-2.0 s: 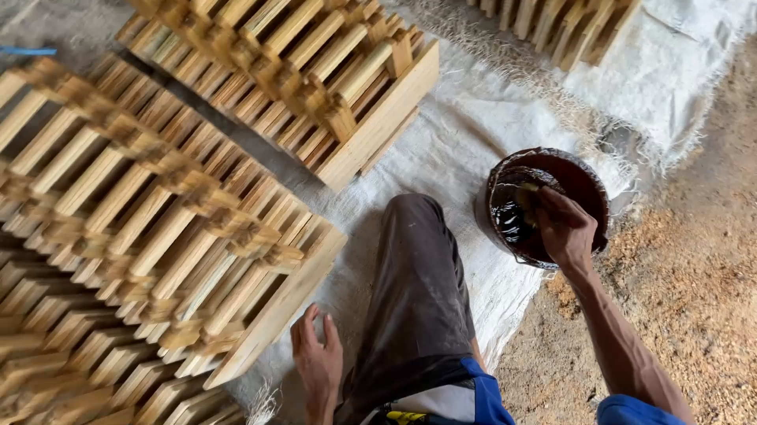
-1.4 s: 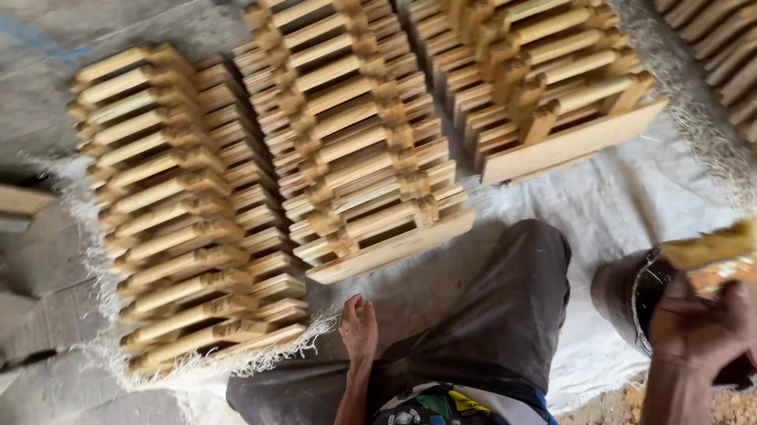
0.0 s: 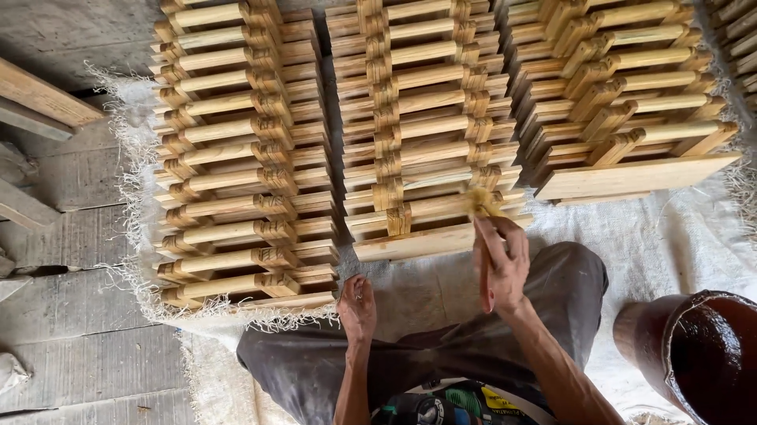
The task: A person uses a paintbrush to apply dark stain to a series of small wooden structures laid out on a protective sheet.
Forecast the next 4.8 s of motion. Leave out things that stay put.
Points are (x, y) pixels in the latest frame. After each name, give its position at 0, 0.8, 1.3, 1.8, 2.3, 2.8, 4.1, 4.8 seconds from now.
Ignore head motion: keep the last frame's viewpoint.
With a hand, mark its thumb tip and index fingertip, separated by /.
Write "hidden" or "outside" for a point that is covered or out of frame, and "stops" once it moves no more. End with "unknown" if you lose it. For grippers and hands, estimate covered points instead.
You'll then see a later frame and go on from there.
paintbrush with red-brown handle: (484, 242) (428, 256) (458, 244) (516, 252) (524, 251) (420, 258) (429, 235) (504, 239)
left hand: (366, 282)/(364, 277) (367, 283)/(364, 277) (366, 282)/(364, 276) (369, 285)/(367, 278) (370, 284)/(366, 278) (380, 289)/(374, 284) (380, 292)/(373, 289) (395, 289)/(386, 285)
right hand: (453, 292)/(439, 249) (404, 266)/(401, 247) (482, 291)/(447, 231) (501, 253)/(492, 236) (513, 244)/(503, 234) (406, 302)/(404, 255) (426, 246)/(399, 239) (509, 251)/(482, 230)

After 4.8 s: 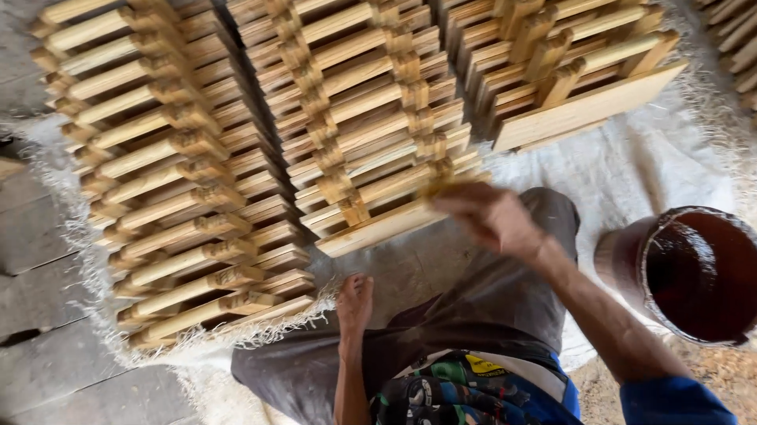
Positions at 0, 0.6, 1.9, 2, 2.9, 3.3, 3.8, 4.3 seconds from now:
paintbrush with red-brown handle: (461, 208) (468, 192) (363, 192) (363, 185) (424, 211) (429, 224) (482, 214) (461, 191)
small wooden rack with rail: (400, 211) (400, 211) (407, 215) (413, 219) (407, 236) (406, 237) (411, 238) (413, 242)
left hand: (371, 277)/(363, 274) (390, 261)/(373, 258) (404, 215)/(381, 237) (406, 222)/(379, 242) (408, 244)/(377, 245) (408, 243)/(379, 242) (408, 247)/(378, 242) (409, 259)/(384, 252)
right hand: (467, 220)/(439, 203) (478, 235)/(451, 186) (352, 205)/(366, 201) (361, 198)/(361, 190) (424, 219)/(424, 231) (426, 231)/(407, 247) (482, 226)/(461, 228) (461, 215)/(459, 217)

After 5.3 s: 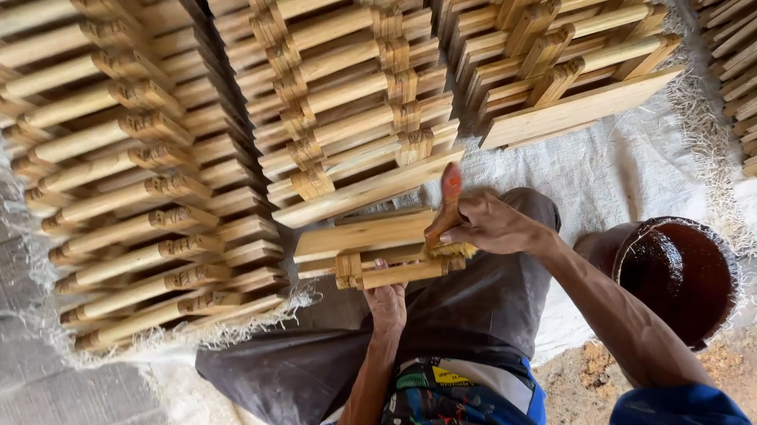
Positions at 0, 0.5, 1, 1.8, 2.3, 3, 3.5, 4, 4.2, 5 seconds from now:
paintbrush with red-brown handle: (448, 215) (458, 208) (374, 235) (330, 228) (323, 253) (300, 275) (322, 258) (346, 251) (384, 249) (370, 226)
small wooden rack with rail: (384, 250) (386, 249) (396, 247) (406, 244) (400, 240) (416, 234) (422, 230) (420, 235) (418, 237) (405, 243)
left hand: (383, 265)/(365, 252) (379, 270)/(360, 257) (389, 269)/(364, 257) (393, 274)/(376, 259) (395, 269)/(378, 249) (420, 261)/(403, 245) (443, 250)/(406, 237) (426, 260)/(407, 244) (420, 264)/(408, 249) (412, 265)/(421, 257)
right hand: (436, 239)/(432, 231) (449, 228)/(444, 225) (367, 256)/(361, 251) (329, 241)/(330, 239) (323, 261)/(322, 265) (291, 287)/(302, 276) (321, 268)/(323, 261) (348, 253)/(342, 254) (387, 253)/(385, 258) (375, 236)/(368, 234)

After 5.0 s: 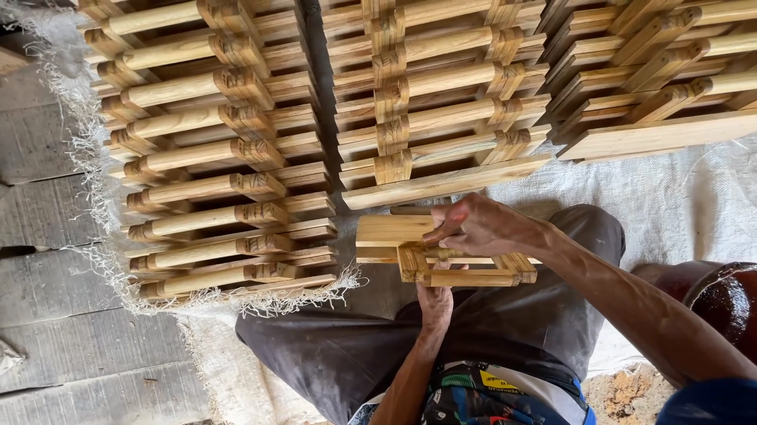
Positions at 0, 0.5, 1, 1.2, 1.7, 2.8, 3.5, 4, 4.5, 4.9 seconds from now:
paintbrush with red-brown handle: (445, 231) (427, 232) (400, 250) (481, 243) (512, 251) (575, 243) (594, 264) outside (707, 315) outside
left hand: (455, 270)/(469, 265) (455, 261)/(463, 256) (443, 267)/(443, 253) (423, 266)/(427, 253) (417, 259)/(425, 252) (431, 261)/(406, 247) (440, 271)/(423, 254) (451, 248)/(429, 235) (457, 245)/(424, 234) (451, 249)/(426, 230)
right hand: (448, 242)/(441, 239) (430, 248)/(419, 248) (391, 255)/(397, 252) (466, 247)/(468, 249) (521, 283)/(506, 251) (560, 243)/(566, 250) (585, 261)/(577, 255) outside (710, 310)/(707, 307) outside

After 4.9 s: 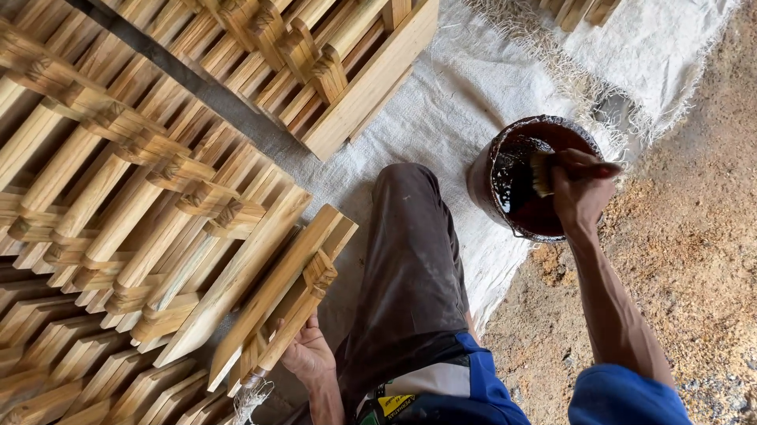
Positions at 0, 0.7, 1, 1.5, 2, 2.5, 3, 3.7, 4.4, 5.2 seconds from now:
paintbrush with red-brown handle: (570, 172) (437, 187) (312, 270) (297, 294) (242, 360) (243, 345) (281, 336) (319, 257) (314, 246) (334, 210)
small wooden rack with rail: (282, 301) (296, 298) (300, 296) (305, 288) (315, 278) (328, 260) (318, 269) (292, 280) (272, 296) (270, 284)
left hand: (281, 322)/(256, 318) (305, 332)/(275, 330) (308, 325)/(282, 321) (319, 320)/(295, 311) (330, 303)/(307, 301) (351, 279)/(335, 275) (320, 312)/(321, 301) (309, 302)/(274, 304) (270, 317)/(240, 323) (277, 314)/(263, 319)
right hand: (561, 168)/(564, 155) (431, 204)/(425, 206) (316, 267)/(304, 284) (300, 294)/(287, 303) (239, 364)/(241, 367) (242, 356)/(234, 367) (279, 353)/(272, 362) (311, 272)/(304, 285) (300, 258)/(295, 250) (324, 215)/(314, 217)

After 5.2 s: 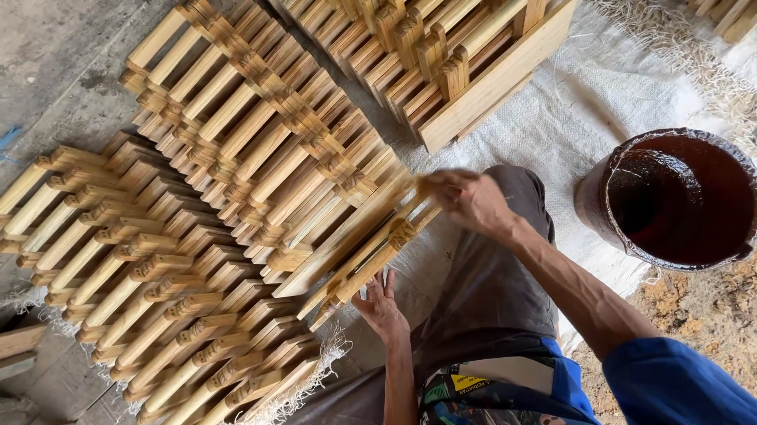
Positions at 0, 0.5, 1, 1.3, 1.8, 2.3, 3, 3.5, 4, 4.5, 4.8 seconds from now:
paintbrush with red-brown handle: (444, 191) (450, 199) (428, 223) (425, 231) (285, 327) (295, 283) (593, 189) (744, 177) outside (755, 190) outside
small wooden rack with rail: (369, 254) (359, 254) (360, 248) (355, 246) (352, 249) (355, 244) (356, 246) (370, 240) (519, 110) (521, 72) (516, 71)
left hand: (371, 279)/(357, 283) (359, 269)/(351, 284) (357, 263)/(349, 285) (348, 261)/(348, 284) (345, 289)/(341, 273) (351, 254)/(351, 278) (344, 250)/(328, 225) (359, 265)/(356, 250) (492, 142)/(491, 124) (523, 79)/(518, 67) (503, 71)/(496, 28)
right hand: (434, 194)/(424, 195) (436, 199)/(427, 192) (414, 214)/(408, 197) (407, 224)/(407, 205) (300, 331)/(276, 315) (292, 282)/(280, 268) (567, 168)/(566, 155) (744, 182)/outside outside outside outside

